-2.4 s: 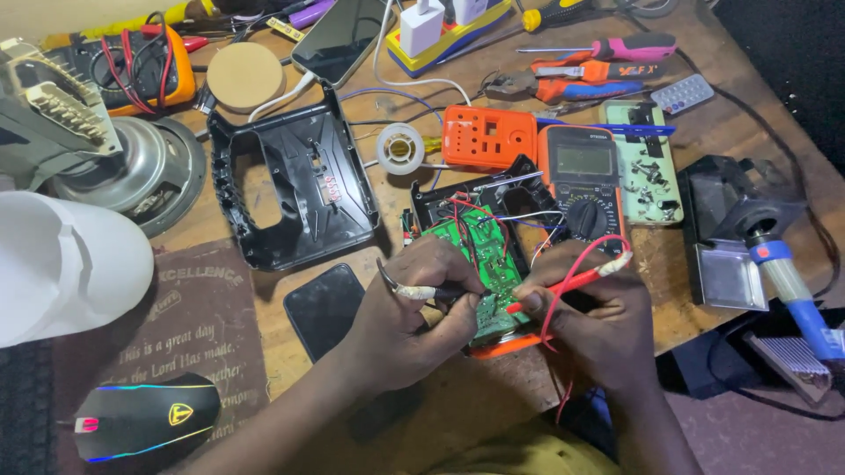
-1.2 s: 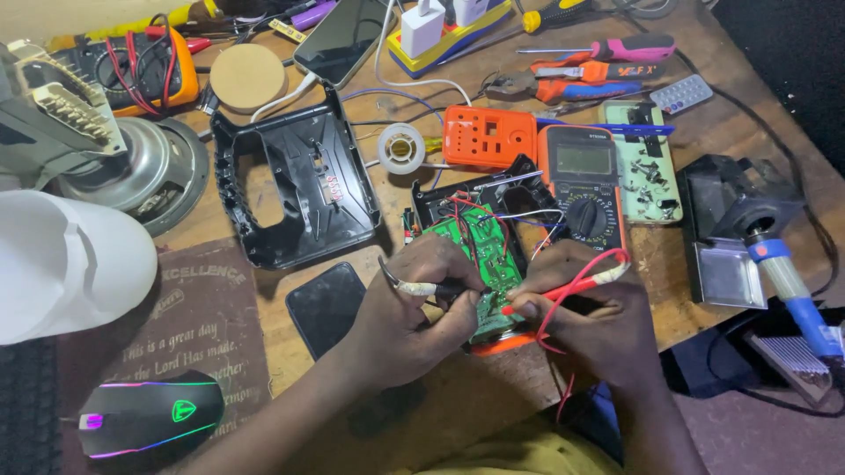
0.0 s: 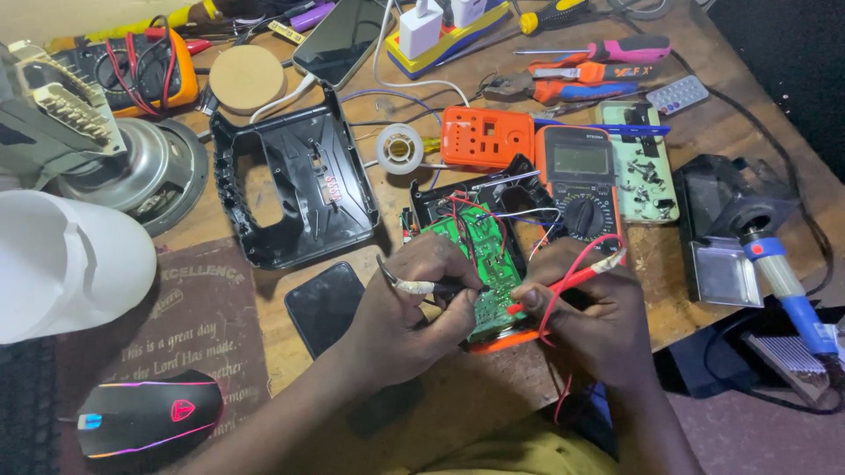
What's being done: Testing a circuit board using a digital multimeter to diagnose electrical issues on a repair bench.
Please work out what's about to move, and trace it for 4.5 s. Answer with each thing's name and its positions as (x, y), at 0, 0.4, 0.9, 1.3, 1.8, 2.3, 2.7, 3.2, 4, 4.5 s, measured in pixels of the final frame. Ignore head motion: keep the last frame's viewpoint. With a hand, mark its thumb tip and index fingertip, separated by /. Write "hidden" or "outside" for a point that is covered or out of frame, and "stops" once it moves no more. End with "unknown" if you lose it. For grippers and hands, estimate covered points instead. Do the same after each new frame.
red multimeter probe: (566, 284) (570, 284) (575, 280) (576, 280) (577, 277) (576, 279) (574, 278) (569, 273) stops
left hand: (475, 289)/(475, 293) (475, 290)/(476, 294) (476, 290)/(475, 295) (475, 290)/(476, 294) (474, 291)/(474, 295) (476, 292)/(476, 292) (476, 291)/(476, 294) (480, 287)/(476, 291) (488, 307)/(485, 307) (489, 306)/(485, 308)
right hand: (524, 294)/(521, 295) (528, 292)/(525, 296) (536, 283)/(530, 293) (538, 281)/(533, 294) (539, 279)/(534, 292) (537, 285)/(529, 292) (536, 287)/(528, 290) (532, 284)/(528, 283) (526, 286)/(542, 266) (530, 288)/(547, 277)

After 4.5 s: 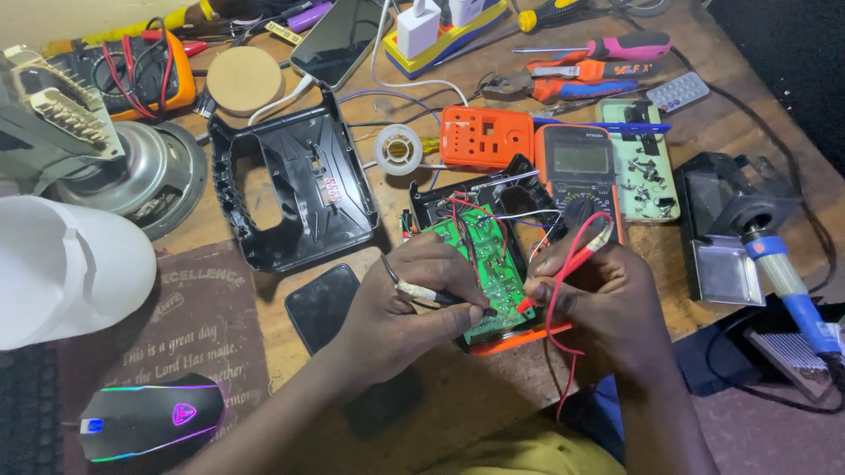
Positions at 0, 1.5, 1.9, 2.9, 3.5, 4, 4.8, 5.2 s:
red multimeter probe: (565, 269) (569, 270) (571, 269) (582, 257) stops
black multimeter probe: (441, 298) (444, 295) (403, 241) (441, 270) (442, 272) (444, 273) (443, 278) (444, 280)
left hand: (486, 308)/(482, 310) (485, 303)/(483, 307) (444, 252)/(446, 245) (481, 269)/(480, 272) (485, 269)/(483, 272) (485, 274)/(483, 277) stops
right hand: (528, 289)/(546, 277) (532, 287)/(546, 274) (531, 286)/(546, 276) (559, 262)/(552, 255) (562, 252)/(567, 253) (559, 251)/(562, 257) (559, 260)/(558, 257) (564, 260)/(556, 249)

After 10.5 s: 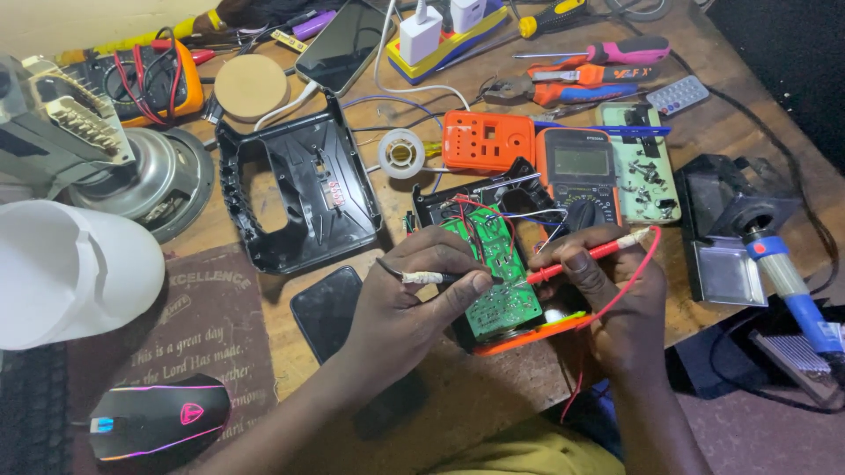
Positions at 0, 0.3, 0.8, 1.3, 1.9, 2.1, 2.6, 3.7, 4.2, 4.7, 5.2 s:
left hand: (489, 278)/(482, 287) (487, 277)/(479, 290) (488, 277)/(480, 289) (490, 278)/(490, 282) (494, 282)/(501, 284) stops
right hand: (565, 251)/(560, 260) (567, 250)/(557, 260) (572, 247)/(564, 260) (576, 247)/(570, 255) (580, 244)/(575, 251) (579, 244)/(578, 249) (583, 240)/(582, 249) (578, 244)/(578, 251) (576, 245)/(574, 251) (580, 245)/(578, 247) (580, 244)/(580, 247)

